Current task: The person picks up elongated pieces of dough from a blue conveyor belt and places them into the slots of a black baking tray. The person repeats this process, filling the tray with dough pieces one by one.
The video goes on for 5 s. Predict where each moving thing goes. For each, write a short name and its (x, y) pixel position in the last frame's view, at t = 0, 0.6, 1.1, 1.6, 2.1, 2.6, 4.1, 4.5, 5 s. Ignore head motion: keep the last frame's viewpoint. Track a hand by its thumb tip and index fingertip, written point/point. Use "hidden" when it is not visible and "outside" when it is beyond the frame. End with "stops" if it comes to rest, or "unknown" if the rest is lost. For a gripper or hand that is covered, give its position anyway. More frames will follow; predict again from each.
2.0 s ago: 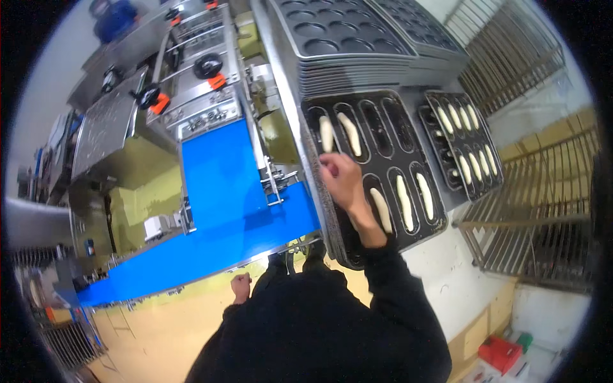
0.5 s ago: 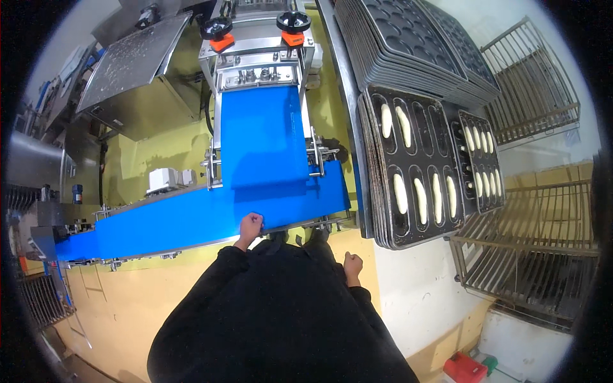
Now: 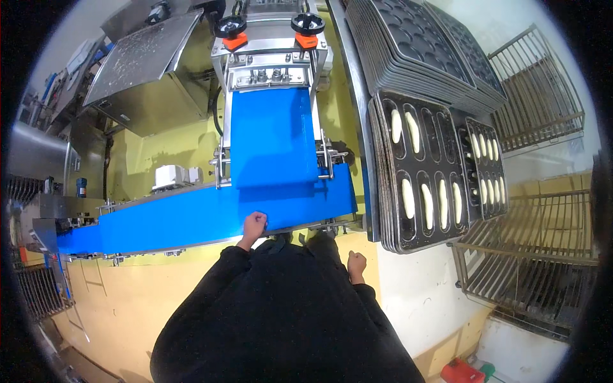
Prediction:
elongated dough piece: hidden (264, 106) (262, 125) (358, 135) (429, 128) (432, 136) stops
left hand: (265, 217)/(264, 220) (265, 213)/(265, 211) (243, 253)/(243, 251) (242, 262)/(243, 261) (262, 230)/(262, 229) (263, 237)/(261, 242) (257, 242)/(257, 246) (304, 188)/(299, 191) (305, 169)/(302, 176)
right hand: (352, 252)/(352, 261) (348, 248)/(349, 256) (267, 139)/(267, 124) (371, 125)/(364, 123) (431, 137)/(436, 133) (318, 214)/(324, 215) (339, 259)/(344, 263) (341, 262)/(345, 267) (344, 289)/(345, 296)

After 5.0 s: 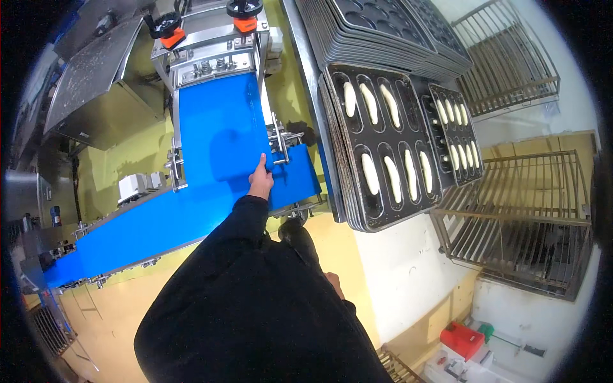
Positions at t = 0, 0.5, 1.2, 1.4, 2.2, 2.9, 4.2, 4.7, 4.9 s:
elongated dough piece: hidden hidden hidden hidden hidden (210, 88) (369, 96) (411, 108) (411, 108)
left hand: (261, 156)/(260, 164) (264, 153)/(260, 165) (262, 164)/(261, 165) (260, 178)/(261, 180) (230, 197)/(232, 198) (239, 201)/(239, 203) (246, 206)/(247, 206) (345, 154)/(334, 149) (346, 152)/(336, 152)
right hand: (321, 272)/(324, 279) (326, 257)/(328, 265) (319, 253)/(324, 261) (316, 250)/(322, 257) (310, 232)/(316, 239) (309, 238)/(314, 245) (376, 93)/(365, 89) (428, 112)/(431, 109) (429, 137)/(428, 142)

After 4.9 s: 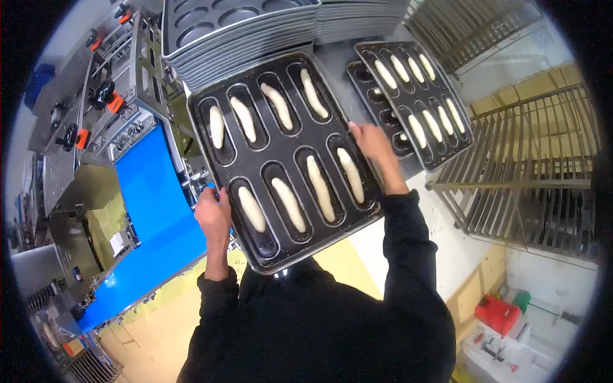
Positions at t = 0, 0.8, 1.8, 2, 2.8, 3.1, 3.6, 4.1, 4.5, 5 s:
black eight-slot baking tray: (283, 153) (361, 130) (426, 98) (420, 95) stops
elongated dough piece: (280, 105) (386, 83) (448, 99) stops
elongated dough piece: (313, 94) (419, 100) (456, 123) (459, 120) stops
left hand: (224, 191)/(215, 193) (275, 121)/(268, 125) (399, 57)/(398, 52) (424, 66)/(420, 47) (192, 353)/(187, 332) (222, 320)/(198, 311) (217, 315)/(215, 313) (192, 305)/(190, 303) (191, 298)/(189, 297) (190, 295)/(189, 298)
right hand: (350, 123)/(359, 127) (423, 158)/(421, 169) (441, 145)/(439, 154) (452, 143)/(452, 148) (223, 371)/(201, 371) (202, 317)/(195, 310) (224, 271)/(230, 267) (266, 296)/(270, 291) (262, 311)/(266, 309) (238, 279)/(240, 274)

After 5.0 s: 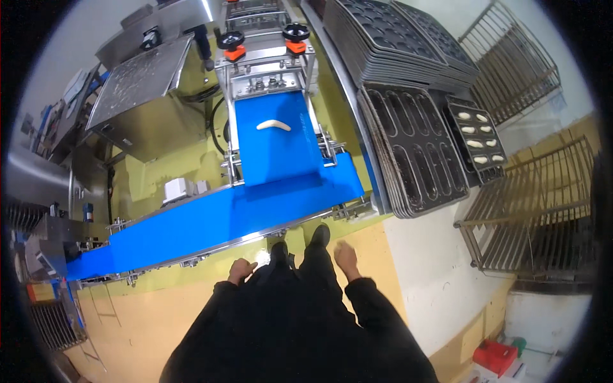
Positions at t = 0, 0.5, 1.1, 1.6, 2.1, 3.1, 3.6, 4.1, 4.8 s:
elongated dough piece: (274, 124) (271, 140) (405, 159) (405, 170) stops
left hand: (255, 266)/(250, 271) (249, 305)/(247, 309) (273, 247)/(268, 251) (279, 238)/(277, 245) (284, 237)/(279, 245) (274, 247)/(269, 252) (276, 246)/(270, 252) (276, 245)/(270, 251) (259, 268)/(258, 272)
right hand: (336, 248)/(337, 245) (268, 141)/(271, 136) (408, 160)/(411, 158) (385, 156)/(389, 165) (342, 222)/(346, 228) (351, 244)/(356, 249) (352, 243)/(356, 247) (351, 242)/(355, 248) (296, 166)/(298, 156)

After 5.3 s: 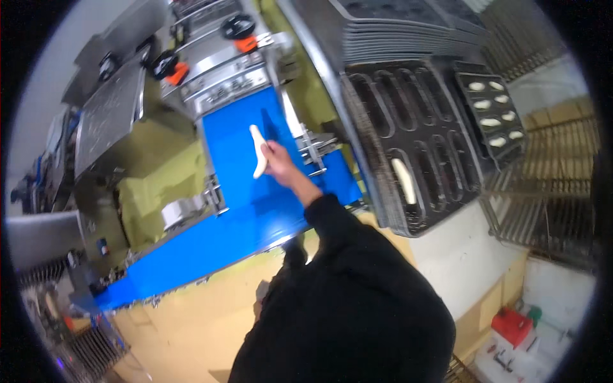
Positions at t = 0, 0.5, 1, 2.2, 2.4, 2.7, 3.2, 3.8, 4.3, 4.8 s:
elongated dough piece: (260, 151) (444, 164) (430, 177) stops
elongated dough piece: hidden hidden hidden hidden hidden (220, 143) (220, 143) (220, 143) (262, 157) (481, 156)
left hand: (272, 299)/(270, 300) (284, 241)/(283, 241) (265, 266)/(263, 266) (272, 264)/(271, 265) (272, 264)/(270, 265) (272, 265)/(269, 266) (271, 266)/(269, 265) (271, 288)/(270, 290) (269, 292)/(266, 294) (270, 256)/(267, 257)
right hand: (264, 148)/(261, 147) (438, 174)/(444, 164) (368, 188)/(370, 178) (348, 236)/(352, 239) (346, 237)/(352, 240) (346, 235)/(351, 238) (345, 234)/(350, 239) (269, 183)/(270, 172) (266, 152)/(258, 154) (472, 165)/(478, 155)

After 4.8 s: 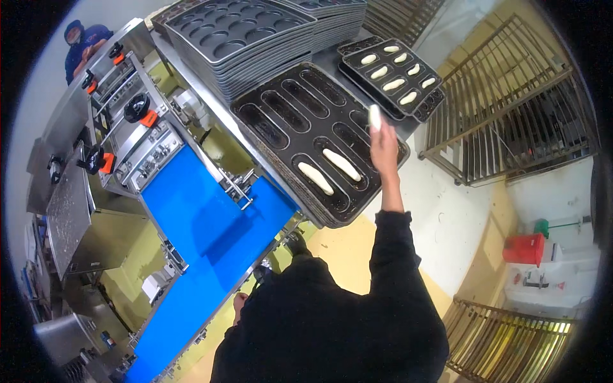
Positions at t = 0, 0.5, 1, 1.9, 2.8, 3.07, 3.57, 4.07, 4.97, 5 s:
elongated dough piece: (374, 120) (360, 147) stops
elongated dough piece: hidden hidden hidden hidden (140, 211) (140, 211) (140, 211) (160, 214) (374, 129) (374, 129)
left hand: (248, 294)/(245, 297) (251, 303)/(251, 305) (248, 304)/(249, 305) (251, 303)/(251, 303) (249, 300)/(249, 301) (249, 302)/(249, 302) (253, 312)/(254, 313) (266, 327)/(267, 328) (246, 293)/(246, 294) (245, 295)/(246, 296)
right hand: (372, 133)/(376, 120) (286, 178)/(282, 168) (283, 250)/(289, 250) (298, 246)/(306, 248) (298, 244)/(305, 247) (297, 244)/(305, 248) (245, 244)/(244, 239) (177, 214)/(179, 213) (378, 126)/(382, 118) (373, 129)/(377, 121)

